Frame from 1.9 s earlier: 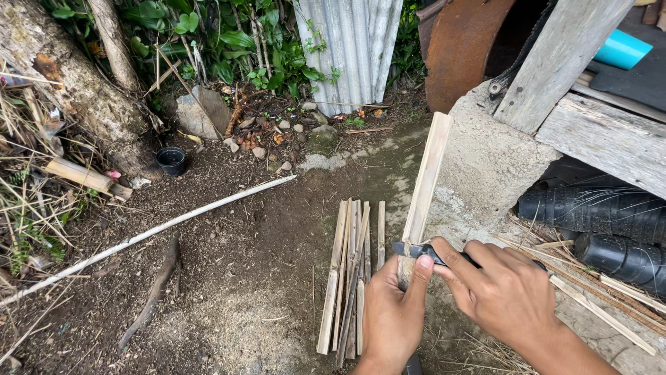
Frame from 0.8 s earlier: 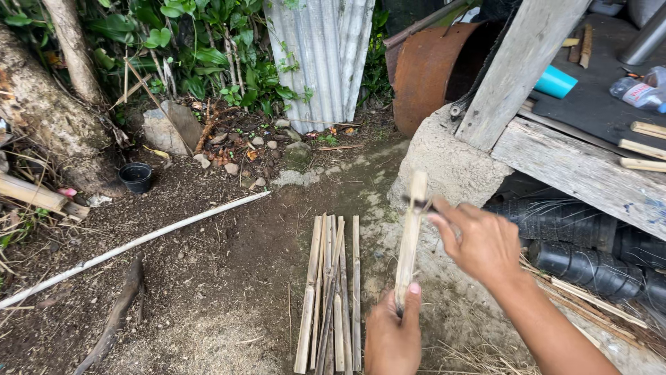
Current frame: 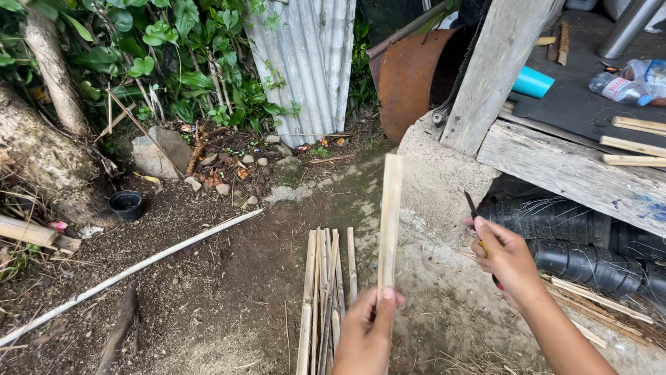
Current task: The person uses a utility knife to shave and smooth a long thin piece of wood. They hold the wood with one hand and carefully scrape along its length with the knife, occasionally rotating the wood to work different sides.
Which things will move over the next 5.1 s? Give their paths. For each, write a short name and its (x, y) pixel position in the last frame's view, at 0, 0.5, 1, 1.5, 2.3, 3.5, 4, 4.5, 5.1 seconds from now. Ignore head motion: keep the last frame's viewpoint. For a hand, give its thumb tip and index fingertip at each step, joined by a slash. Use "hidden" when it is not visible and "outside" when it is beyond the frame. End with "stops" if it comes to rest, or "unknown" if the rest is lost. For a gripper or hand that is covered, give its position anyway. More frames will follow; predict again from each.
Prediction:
long flat bamboo strip: (387, 269) (342, 259) (398, 279) (372, 266) (363, 284) (367, 303) (378, 326) (389, 336) (393, 343)
black utility knife: (482, 240) (413, 244) (422, 245) (409, 279) (395, 271) (397, 278) (401, 280) (413, 249) (419, 258)
left hand: (392, 295)/(403, 307) (346, 253)/(362, 260) (396, 312)/(414, 323) (388, 291)/(384, 286) (384, 288)/(388, 296) (383, 300)/(387, 312) (393, 316)/(396, 335) (413, 350)/(403, 353) (413, 366)/(404, 366)
right hand: (479, 223)/(463, 224) (400, 248)/(387, 242) (397, 248)/(406, 270) (403, 290)/(391, 262) (395, 285)/(389, 260) (396, 285)/(392, 271) (398, 282)/(393, 271) (409, 259)/(408, 245) (411, 265)/(412, 250)

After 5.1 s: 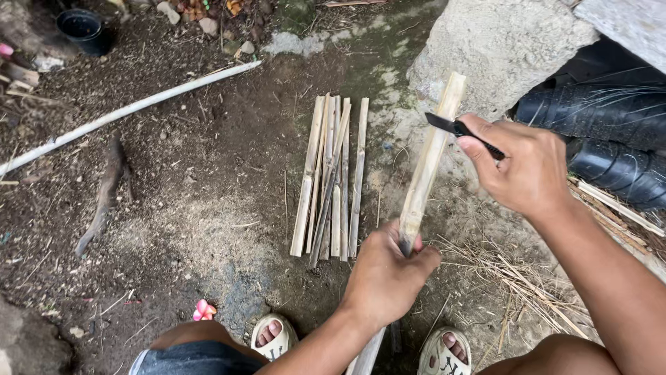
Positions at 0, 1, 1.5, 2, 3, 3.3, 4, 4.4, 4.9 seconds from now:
long flat bamboo strip: (409, 231) (421, 249) (400, 177) (403, 157) (402, 166) (403, 162) (399, 160) (393, 183) (463, 242)
black utility knife: (468, 133) (516, 150) (507, 134) (442, 168) (494, 150) (449, 180) (439, 174) (453, 143) (578, 65)
left hand: (428, 258)/(418, 257) (443, 282)/(436, 283) (400, 184)/(420, 209) (400, 187)/(407, 202) (404, 185)/(416, 189) (405, 185)/(418, 191) (426, 182)/(420, 201) (422, 184)/(414, 203) (461, 263)/(460, 254)
right hand: (456, 142)/(460, 120) (501, 150)/(508, 137) (494, 128)/(489, 114) (434, 178)/(442, 151) (474, 147)/(467, 133) (436, 191)/(434, 161) (436, 186)/(435, 152) (444, 153)/(452, 121) (536, 83)/(555, 59)

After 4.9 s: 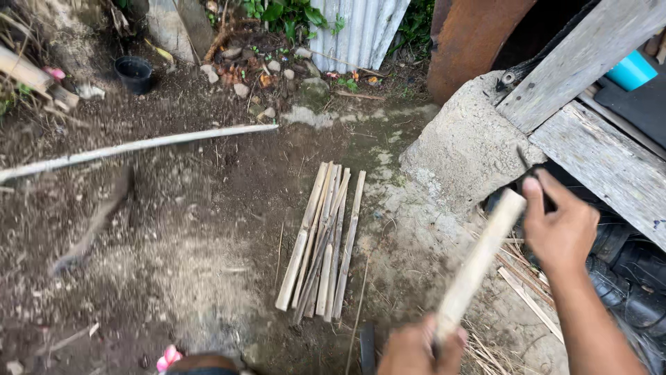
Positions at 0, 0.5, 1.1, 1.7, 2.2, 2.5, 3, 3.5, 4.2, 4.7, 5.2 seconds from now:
long flat bamboo strip: (458, 302) (390, 223) (370, 159) (362, 207) (351, 174) (394, 186) (457, 210) (532, 211) (576, 208) (498, 174) (464, 177)
black utility knife: (537, 183) (494, 217) (446, 228) (409, 264) (466, 253) (461, 245) (515, 250) (579, 250) (576, 243) (519, 231) (480, 229)
left hand: (457, 318)/(455, 313) (396, 239)/(399, 264) (371, 168)/(367, 181) (363, 187)/(368, 200) (339, 163)/(350, 175) (330, 173)/(346, 191) (371, 198)/(391, 216) (352, 187)/(361, 198) (354, 236)/(351, 187) (426, 289)/(422, 293) (421, 253)/(439, 265)
right hand: (510, 190)/(522, 176) (492, 218)/(479, 215) (435, 218)/(423, 214) (395, 277)/(390, 267) (447, 256)/(446, 242) (442, 241)/(442, 241) (496, 225)/(486, 235) (566, 219)/(557, 229) (550, 222)/(535, 229) (492, 223)/(479, 216) (475, 235)/(467, 211)

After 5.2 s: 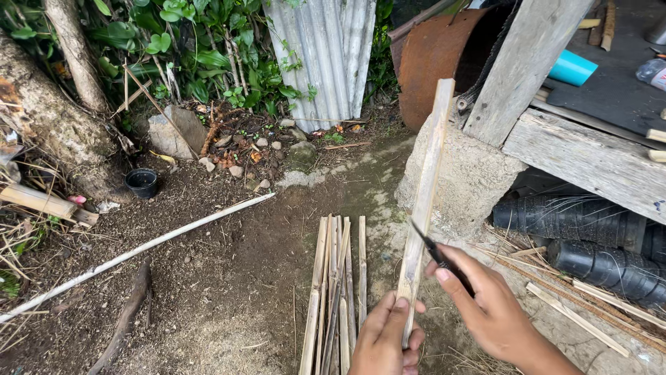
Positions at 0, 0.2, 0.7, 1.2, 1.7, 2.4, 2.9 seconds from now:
long flat bamboo strip: (421, 217) (399, 198) (383, 195) (396, 192) (425, 216) (399, 207) (410, 232)
black utility knife: (445, 265) (428, 276) (408, 293) (406, 304) (458, 250) (417, 318) (430, 304)
left hand: (400, 300)/(422, 308) (392, 286)/(410, 294) (374, 292)/(389, 306) (369, 301)/(390, 321) (403, 328)/(392, 324) (381, 329)/(392, 321) (388, 315)/(408, 345)
right hand: (440, 273)/(432, 249) (425, 284)/(413, 252) (408, 301)/(395, 269) (408, 317)/(395, 281) (447, 261)/(447, 234) (421, 335)/(413, 295) (430, 311)/(424, 285)

